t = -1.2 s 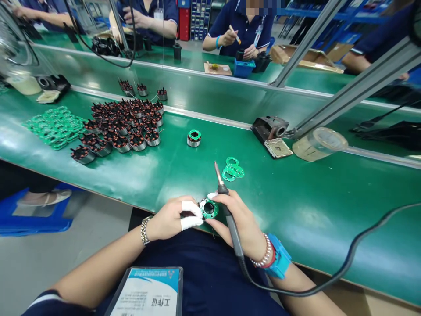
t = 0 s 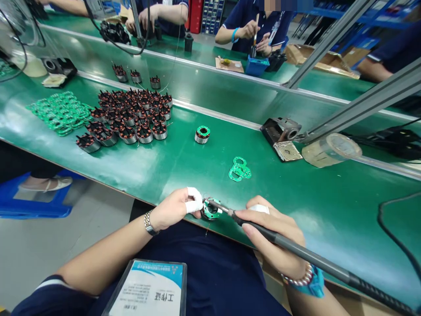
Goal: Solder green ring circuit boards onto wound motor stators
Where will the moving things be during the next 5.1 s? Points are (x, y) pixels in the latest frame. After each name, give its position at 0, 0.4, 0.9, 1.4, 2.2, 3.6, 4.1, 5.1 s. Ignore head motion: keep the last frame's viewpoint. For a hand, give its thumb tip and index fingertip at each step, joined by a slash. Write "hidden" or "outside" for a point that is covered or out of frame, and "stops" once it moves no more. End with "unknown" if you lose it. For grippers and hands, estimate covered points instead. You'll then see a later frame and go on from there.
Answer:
soldering iron: (276, 239) (274, 239) (255, 221) (233, 215) (228, 214) (265, 250) (270, 252) (250, 212)
left hand: (204, 204)/(201, 206) (204, 204)/(201, 206) (204, 204)/(201, 206) (202, 221)/(205, 221) (207, 211)/(200, 209) (200, 206)/(198, 208) (199, 206)/(197, 208) (209, 203)/(203, 206)
right hand: (244, 220)/(235, 215) (242, 222)/(230, 218) (231, 212)/(226, 205) (215, 217)/(211, 203) (212, 203)/(209, 195) (240, 231)/(228, 224) (248, 233)/(234, 225) (225, 216)/(235, 194)

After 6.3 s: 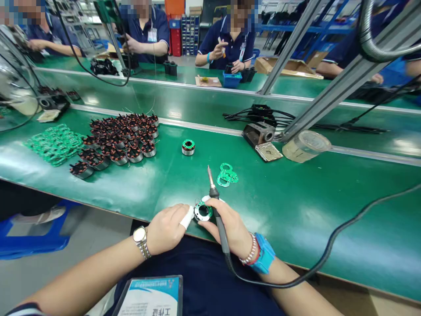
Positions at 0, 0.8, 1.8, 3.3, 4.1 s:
soldering iron: (219, 221) (224, 219) (225, 222) (228, 225) (280, 196)
stator with green ring board: (203, 212) (206, 210) (206, 212) (207, 215) (192, 150)
left hand: (186, 217)/(194, 212) (191, 226)/(200, 215) (196, 206)/(195, 214) (197, 210)/(200, 214) (192, 161)/(195, 132)
right hand: (201, 219)/(203, 203) (208, 219)/(208, 204) (207, 220)/(207, 204) (209, 224)/(212, 205) (256, 190)/(267, 175)

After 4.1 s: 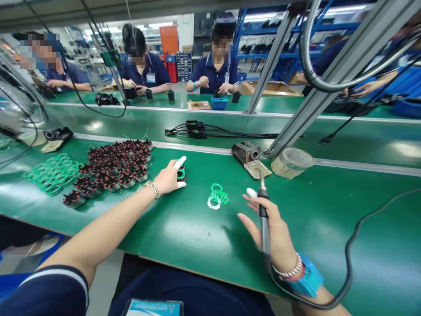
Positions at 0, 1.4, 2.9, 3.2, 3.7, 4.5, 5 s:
soldering iron: (264, 219) (249, 211) (220, 194) (212, 194) (221, 228) (215, 242) (215, 244)
stator with green ring board: (180, 175) (140, 147) stops
stator with green ring board: (181, 168) (143, 143) stops
copper-wound motor stator: hidden hidden (152, 168) (173, 191) (164, 226) stops
green ring circuit board: hidden hidden hidden hidden (209, 223) (204, 236) (204, 236)
left hand: (183, 183)/(184, 155) (151, 156)/(150, 145) (165, 168)/(159, 164) (179, 192)/(178, 191) (164, 230)/(169, 201) (160, 231)/(167, 238) (165, 235)/(170, 238)
right hand: (242, 213)/(250, 197) (235, 208)/(236, 197) (209, 195)/(211, 183) (209, 196)/(204, 184) (212, 226)/(204, 216) (208, 244)/(200, 230) (207, 242)/(199, 228)

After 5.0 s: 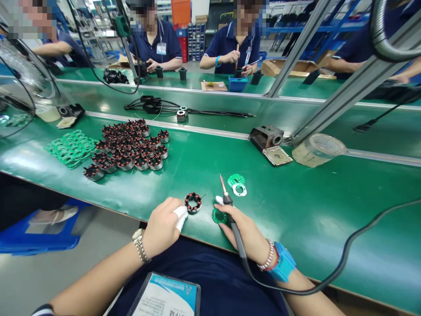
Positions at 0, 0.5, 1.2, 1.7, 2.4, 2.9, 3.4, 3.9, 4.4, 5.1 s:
soldering iron: (232, 223) (223, 218) (238, 220) (234, 228) (255, 233) (272, 233) (269, 234) (269, 239) (276, 239) (274, 239)
copper-wound motor stator: (193, 204) (192, 204) (192, 203) (192, 214) (197, 223) stops
left hand: (183, 211)/(186, 214) (195, 211)/(190, 186) (200, 210)/(191, 186) (196, 222)/(195, 200) (202, 230)/(205, 208) (204, 229)/(208, 213) stops
right hand: (223, 221)/(217, 207) (213, 207)/(209, 199) (224, 210)/(223, 203) (225, 222)/(218, 212) (236, 219)/(232, 217) (248, 223)/(242, 222) (245, 228)/(238, 225) (247, 232)/(238, 228) (253, 233)/(246, 229) (251, 232)/(244, 229)

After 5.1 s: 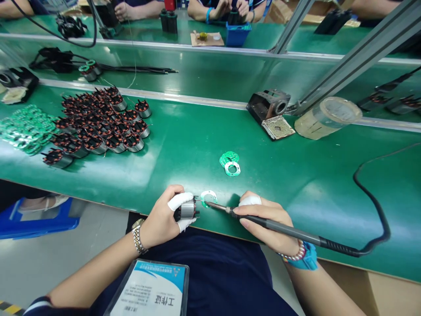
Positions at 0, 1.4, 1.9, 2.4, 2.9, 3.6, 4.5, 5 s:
soldering iron: (268, 224) (362, 148) (260, 232) (263, 231) (253, 220) (246, 205) (215, 201) (210, 207)
green ring circuit board: (209, 198) (209, 198) (209, 198) (209, 198) (220, 201) (217, 194) (195, 201) (194, 200)
left hand: (192, 213)/(195, 196) (190, 213)/(193, 198) (192, 215)/(193, 200) (192, 214)/(193, 200) (197, 215)/(191, 190) (190, 224)/(187, 179) (198, 210)/(197, 190) (197, 210)/(195, 186)
right hand: (242, 216)/(234, 214) (338, 126)/(339, 119) (238, 221)/(227, 220) (241, 218)/(230, 217) (230, 210)/(227, 204) (217, 203)/(226, 180) (189, 212)/(196, 186) (188, 211)/(191, 191)

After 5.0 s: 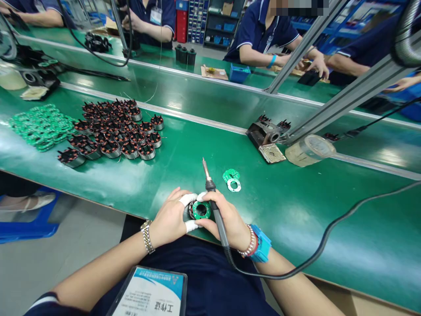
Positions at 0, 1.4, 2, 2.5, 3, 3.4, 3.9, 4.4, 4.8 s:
soldering iron: (218, 217) (234, 234) (219, 223) (222, 220) (223, 213) (231, 225) (263, 241) (262, 241) (247, 227)
copper-wound motor stator: (195, 211) (198, 210) (199, 212) (204, 213) stops
left hand: (202, 220)/(202, 198) (203, 217)/(198, 197) (177, 200)/(184, 201) (197, 210)/(196, 210) (202, 208)/(197, 207) (201, 204)/(195, 205) stops
right hand: (197, 220)/(201, 201) (219, 224)/(218, 218) (199, 223)/(205, 203) (207, 222)/(207, 202) (209, 201)/(206, 197) (211, 209)/(210, 203) (234, 225)/(225, 221) (235, 225)/(225, 222) (221, 217)/(218, 205)

